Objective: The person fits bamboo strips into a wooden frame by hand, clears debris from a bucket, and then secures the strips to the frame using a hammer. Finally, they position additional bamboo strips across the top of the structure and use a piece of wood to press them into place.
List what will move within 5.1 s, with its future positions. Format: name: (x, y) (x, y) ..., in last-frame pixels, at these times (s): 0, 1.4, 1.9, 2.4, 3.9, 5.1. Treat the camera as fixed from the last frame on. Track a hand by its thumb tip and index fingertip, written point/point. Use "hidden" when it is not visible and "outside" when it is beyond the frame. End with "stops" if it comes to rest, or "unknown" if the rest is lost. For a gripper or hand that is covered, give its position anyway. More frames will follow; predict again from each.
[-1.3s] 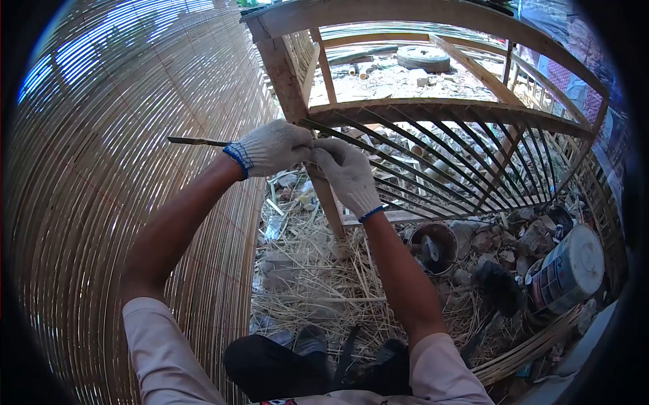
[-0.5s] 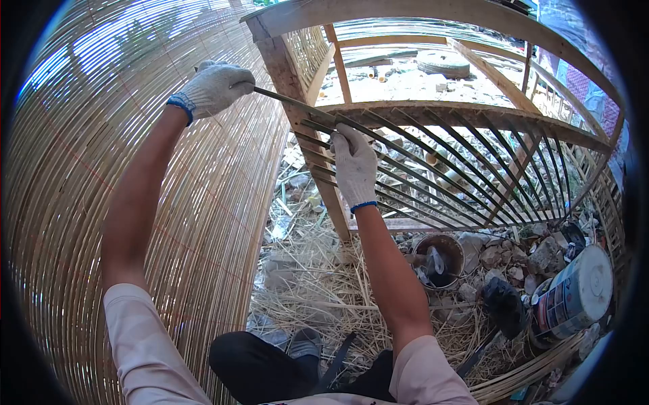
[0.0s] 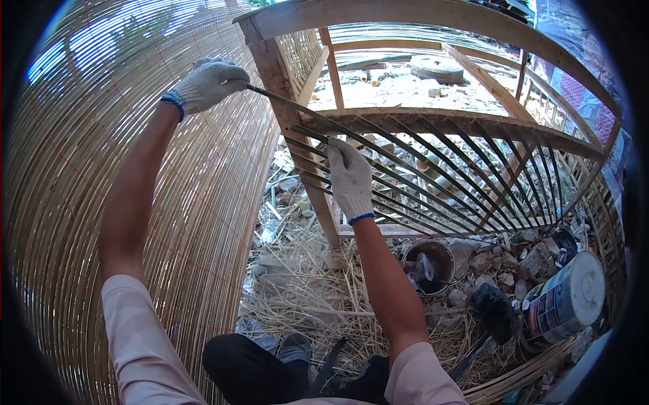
long thin bamboo strip: (343, 129) (349, 134) (345, 132) (275, 119) (360, 142) (350, 160)
left hand: (246, 84)/(241, 83) (244, 87)/(248, 90) (243, 88)/(246, 88) (250, 154)/(252, 146) (344, 196)/(354, 190) (322, 208)/(331, 201)
right hand: (332, 149)/(331, 143) (423, 124)/(416, 117) (515, 133)/(497, 115) (520, 141)/(501, 122) (445, 161)/(428, 156) (363, 178)/(355, 177)

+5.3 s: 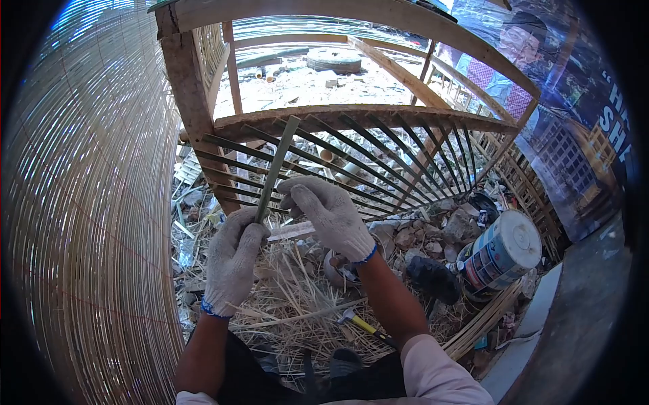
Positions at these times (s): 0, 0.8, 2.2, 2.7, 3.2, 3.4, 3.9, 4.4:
long thin bamboo strip: (276, 168) (286, 178) (267, 62) (371, 29) (363, 34) (351, 29) (334, 38) (309, 48)
left hand: (258, 225)/(261, 215) (265, 227)/(268, 215) (284, 214)/(289, 201) (257, 182)/(260, 170) (252, 154)/(239, 137) (252, 151)/(239, 133) (255, 152)/(242, 127) (251, 151)/(232, 126)
right hand: (294, 187)/(281, 190) (297, 188)/(285, 188) (244, 155)/(243, 133) (273, 108)/(277, 106) (270, 106)/(281, 106) (260, 107)/(270, 106) (263, 103)/(268, 101) (256, 111)/(261, 104)

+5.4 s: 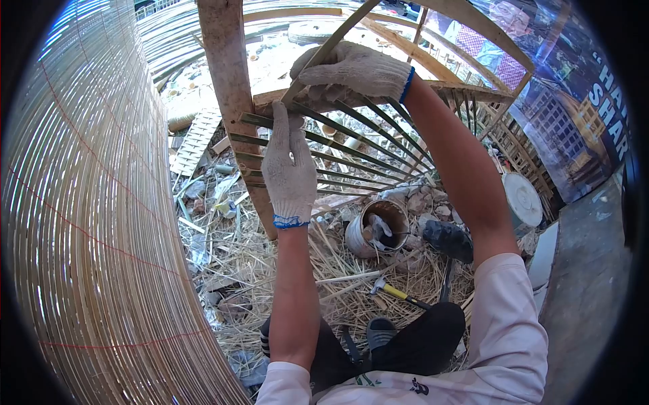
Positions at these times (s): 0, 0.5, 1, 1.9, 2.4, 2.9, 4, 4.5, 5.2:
long thin bamboo strip: (355, 20) (361, 20) (369, 17) (376, 12) (392, 1) outside (319, 4) (310, 15) (321, 3)
left hand: (298, 129)/(278, 101) (299, 131)/(276, 100) (299, 131)/(275, 100) (299, 133)/(273, 99) (296, 132)/(272, 99) (293, 125)/(269, 103) (245, 138)/(224, 122) (243, 139)/(226, 124) (233, 141)/(228, 126)
right hand: (301, 80)/(302, 77) (319, 49)/(324, 60) outside/(390, 5) outside outside outside outside outside outside

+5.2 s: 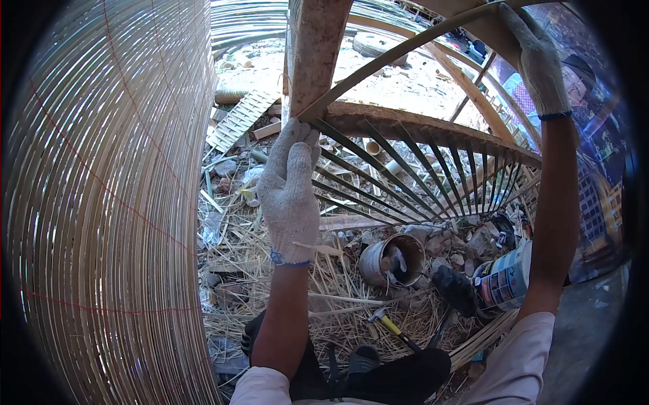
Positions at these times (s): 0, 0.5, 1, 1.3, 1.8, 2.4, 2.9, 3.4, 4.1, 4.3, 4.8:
long thin bamboo strip: (431, 34) (428, 35) (427, 31) (431, 30) (418, 36) (427, 32) (424, 35) (428, 33) (439, 29) (439, 29) (382, 56)
left hand: (298, 144)/(293, 124) (283, 148)/(286, 127) (278, 147)/(282, 130) (283, 146)/(282, 130) (291, 130)/(285, 127) (292, 131)/(284, 125) (304, 124)/(297, 124) (303, 125)/(295, 122) (303, 122)/(295, 120) (302, 122)/(296, 122) (302, 116)/(294, 106)
right hand: (508, 4)/outside (504, 7)/outside (497, 6)/outside (505, 8)/outside (495, 7)/(486, 1) outside/(494, 2) (516, 0)/outside (519, 1)/(501, 0) (472, 7)/(536, 9) (420, 31)/outside (405, 38)/outside

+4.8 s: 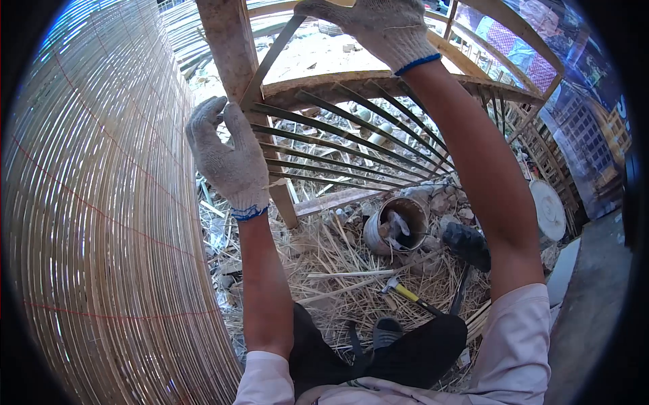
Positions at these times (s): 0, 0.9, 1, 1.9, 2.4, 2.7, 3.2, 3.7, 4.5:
long thin bamboo strip: (289, 30) outside outside outside outside outside outside outside outside
left hand: (234, 107)/(225, 102) outside outside outside outside outside outside outside outside
right hand: (306, 5)/outside (310, 5)/outside (304, 9)/outside (303, 16)/outside (303, 14)/outside (307, 7)/outside (310, 7)/outside (319, 0)/outside outside

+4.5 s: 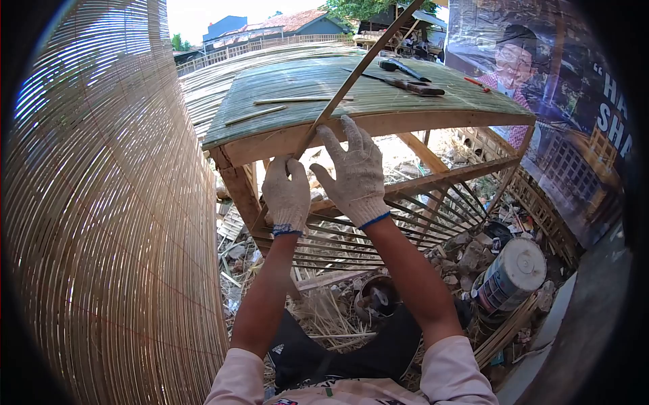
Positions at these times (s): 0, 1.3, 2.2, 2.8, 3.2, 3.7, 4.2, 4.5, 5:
long thin bamboo strip: (345, 91) (355, 69) (400, 158) (459, 269) (446, 260) (427, 257) (408, 261) (396, 260) (410, 281)
hand saw with brown handle: (402, 85) (402, 85) (454, 91) (500, 324) (496, 329) (476, 370) (469, 378) (461, 379) (461, 379)
left hand: (295, 156)/(292, 159) (318, 132)/(293, 159) (297, 261)/(294, 280) (373, 297)/(357, 303) (363, 300)/(348, 312) (360, 286)/(343, 297) (342, 284)/(333, 288) (326, 289)/(319, 292) (336, 295)/(323, 299)
right hand: (319, 165)/(325, 128) (380, 120)/(388, 92) (455, 100)/(460, 109) (466, 356)/(467, 353) (458, 359)/(458, 355) (449, 383)/(451, 387) (441, 386)/(453, 383) (403, 397)/(410, 392) (401, 404)/(406, 398)

